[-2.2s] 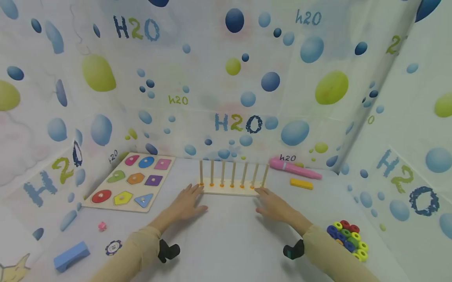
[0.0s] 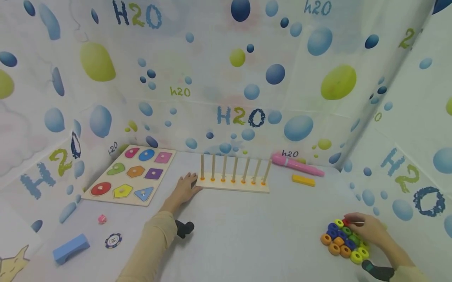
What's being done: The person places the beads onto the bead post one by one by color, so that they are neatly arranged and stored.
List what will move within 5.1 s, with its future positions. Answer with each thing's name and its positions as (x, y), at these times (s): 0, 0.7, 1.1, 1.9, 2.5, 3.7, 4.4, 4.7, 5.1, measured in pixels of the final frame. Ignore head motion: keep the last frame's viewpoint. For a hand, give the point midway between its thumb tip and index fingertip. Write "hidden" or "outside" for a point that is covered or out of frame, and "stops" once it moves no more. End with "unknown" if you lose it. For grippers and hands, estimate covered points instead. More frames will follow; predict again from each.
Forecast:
red bead: (347, 222) (343, 211) (311, 183) (246, 151) (209, 152) (203, 177) stops
right hand: (340, 222) (335, 210) (305, 182) (240, 151) (202, 152) (211, 148) (258, 148) (295, 166) (325, 192)

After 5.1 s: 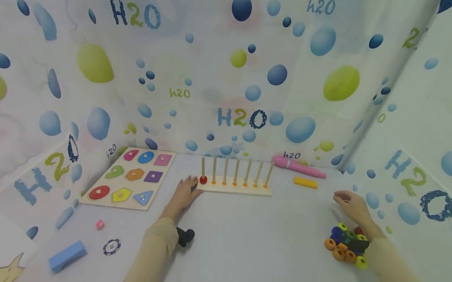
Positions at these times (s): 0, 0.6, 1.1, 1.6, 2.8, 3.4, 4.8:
red bead: (359, 230) (359, 230) (359, 230) (355, 226) (302, 173) (252, 156) (203, 176)
right hand: (328, 195) (352, 218) (354, 228) (348, 226) (295, 173) (245, 155) (199, 155)

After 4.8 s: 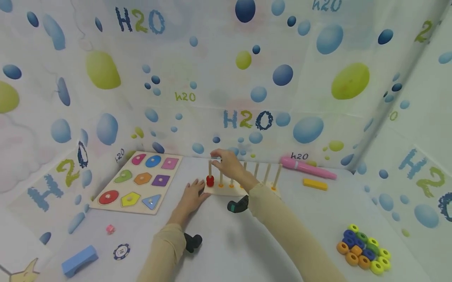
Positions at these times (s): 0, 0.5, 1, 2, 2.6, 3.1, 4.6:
yellow bead: (353, 228) (353, 228) (353, 228) (353, 228) (353, 228) (351, 225) (314, 182)
right hand: (205, 158) (219, 155) (253, 150) (317, 187) (345, 214) (343, 221) (309, 180)

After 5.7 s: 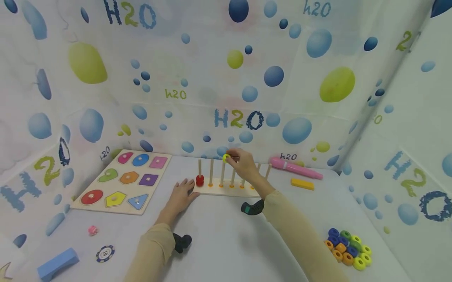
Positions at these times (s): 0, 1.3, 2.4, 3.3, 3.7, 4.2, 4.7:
yellow bead: (226, 157) (211, 184) stops
yellow bead: (366, 251) (366, 251) (366, 251) (366, 251) (366, 251) (364, 247) (364, 234)
right hand: (221, 156) (223, 154) (298, 177) (346, 222) (360, 242) (359, 246) (357, 231)

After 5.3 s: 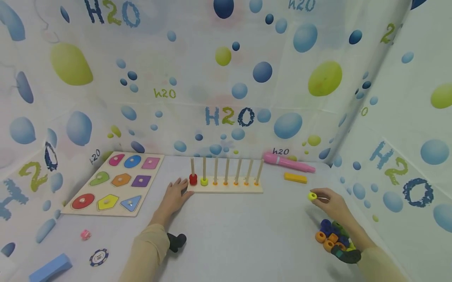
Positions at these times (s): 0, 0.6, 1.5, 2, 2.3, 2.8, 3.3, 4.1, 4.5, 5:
yellow bead: (312, 196) (268, 165) (211, 155) (205, 156) (204, 178) stops
right hand: (306, 195) (262, 165) (205, 155) (199, 155) (201, 154) (221, 153) (248, 153) (297, 179) (321, 199) (344, 218)

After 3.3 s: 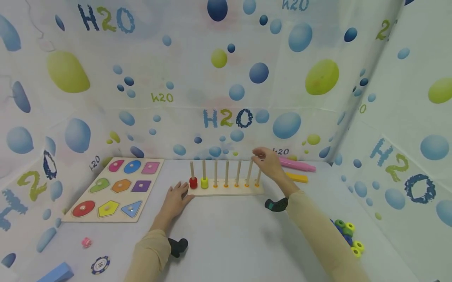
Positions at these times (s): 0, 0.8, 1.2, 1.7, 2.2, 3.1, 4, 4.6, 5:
yellow bead: (350, 227) (350, 227) (350, 227) (350, 227) (350, 227) (342, 213) (271, 172) (226, 160) (205, 159)
right hand: (247, 154) (298, 179) (322, 199) (346, 218) (347, 225) (337, 211) (267, 172) (222, 160) (202, 159)

